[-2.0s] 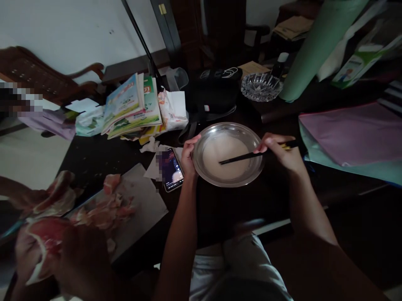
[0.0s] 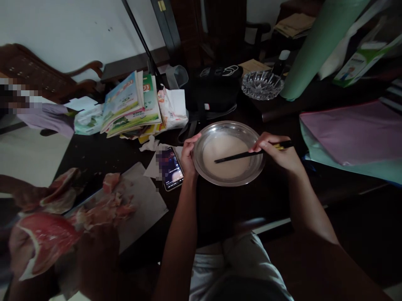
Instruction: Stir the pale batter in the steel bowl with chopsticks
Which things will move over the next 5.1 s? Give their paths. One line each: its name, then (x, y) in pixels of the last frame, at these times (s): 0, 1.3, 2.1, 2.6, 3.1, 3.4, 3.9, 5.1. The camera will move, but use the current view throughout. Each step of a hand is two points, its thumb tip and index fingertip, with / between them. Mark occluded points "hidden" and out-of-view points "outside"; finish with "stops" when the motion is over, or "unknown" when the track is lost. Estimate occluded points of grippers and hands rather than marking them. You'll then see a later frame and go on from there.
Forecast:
pair of black chopsticks: (254, 153) (267, 151) (268, 151) (264, 154) (258, 153) (266, 148) (261, 147) (260, 150)
left hand: (194, 143)/(196, 143) (194, 143)/(196, 140) (203, 162)/(205, 160) (204, 160)/(205, 160) (202, 159)/(203, 159) (202, 157)/(202, 157) (191, 141)/(189, 151) (189, 146)/(187, 148)
right hand: (258, 142)/(256, 152) (269, 133)/(265, 150) (272, 133)/(267, 149) (268, 135)/(265, 151) (261, 138)/(259, 151) (267, 133)/(263, 147) stops

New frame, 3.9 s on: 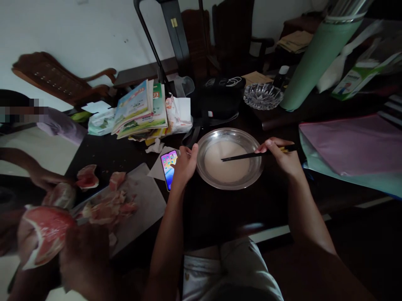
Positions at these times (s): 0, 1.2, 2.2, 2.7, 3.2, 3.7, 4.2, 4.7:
pair of black chopsticks: (259, 154) (258, 156) (269, 155) (256, 159) (255, 158) (260, 155) stops
left hand: (194, 145)/(191, 154) (192, 150)/(190, 151) (160, 167)/(160, 170) (159, 167)/(162, 169) (176, 174)/(163, 170) (160, 171)/(159, 162) (166, 164)/(163, 157) unknown

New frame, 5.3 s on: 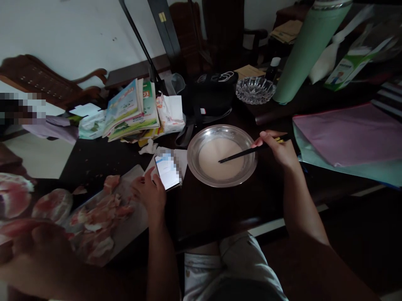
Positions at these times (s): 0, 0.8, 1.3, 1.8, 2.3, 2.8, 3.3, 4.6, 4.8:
pair of black chopsticks: (255, 149) (244, 151) (244, 150) (246, 150) (248, 146) (250, 145) (255, 145) (258, 145) (251, 153)
left hand: (155, 175)/(152, 169) (155, 177)/(154, 171) (174, 183)/(158, 169) (175, 186)/(157, 169) (176, 185)/(157, 169) (161, 178)/(154, 168) (158, 174)/(156, 168) (189, 146)/(194, 147) (190, 147)/(193, 140)
right hand: (260, 132)/(258, 146) (246, 143)/(244, 150) (246, 142)/(245, 149) (249, 139)/(248, 148) (251, 136)/(249, 145) (252, 135)/(249, 144) (258, 132)/(255, 144) (263, 130)/(259, 144) (255, 137)/(254, 150)

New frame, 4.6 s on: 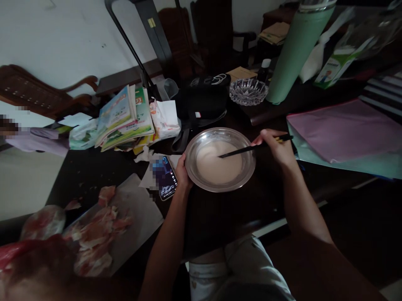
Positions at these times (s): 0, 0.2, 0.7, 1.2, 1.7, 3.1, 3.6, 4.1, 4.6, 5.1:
pair of black chopsticks: (256, 147) (249, 156) (243, 155) (241, 154) (242, 152) (242, 153) (241, 155) (241, 156) (243, 156) (245, 154)
left hand: (186, 152)/(191, 152) (187, 152)/(190, 145) stops
right hand: (259, 131)/(256, 145) (252, 139)/(252, 152) (247, 145)/(246, 153) (245, 146)/(244, 153) (245, 144)/(244, 151) (245, 145)/(244, 152) (244, 147)/(243, 154) (244, 148)/(244, 155) (246, 146)/(246, 155) (248, 143)/(247, 153)

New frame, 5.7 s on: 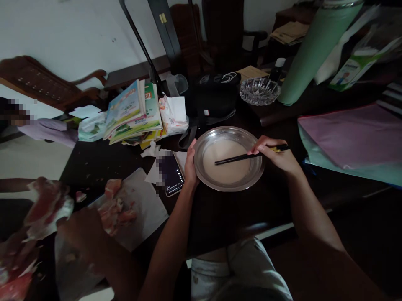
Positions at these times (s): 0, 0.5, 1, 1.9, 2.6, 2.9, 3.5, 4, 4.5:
pair of black chopsticks: (252, 156) (256, 157) (264, 156) (258, 149) (268, 152) (255, 151) (260, 148) (256, 149) (251, 153)
right hand: (256, 146)/(254, 155) (260, 144)/(259, 156) (267, 139)/(265, 155) (264, 137)/(261, 149) (273, 133)/(269, 151) (258, 142)/(255, 149) (265, 136)/(262, 147) (260, 141)/(257, 149) (254, 147)/(252, 153)

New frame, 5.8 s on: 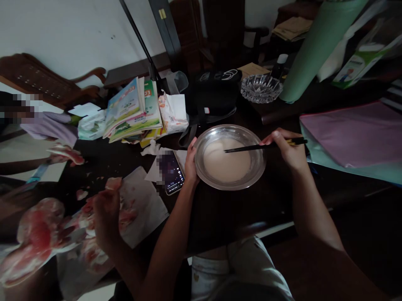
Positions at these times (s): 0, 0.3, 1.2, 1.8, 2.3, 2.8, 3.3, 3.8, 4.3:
pair of black chopsticks: (266, 146) (256, 152) (269, 146) (273, 150) (272, 148) (268, 147) (263, 147) (259, 148) (256, 150)
right hand: (271, 132)/(266, 145) (262, 140)/(259, 150) (276, 129)/(270, 145) (282, 127)/(275, 146) (280, 128)/(273, 146) (275, 130)/(269, 145) (269, 134)/(264, 146) (264, 137)/(260, 147) (260, 141)/(257, 149)

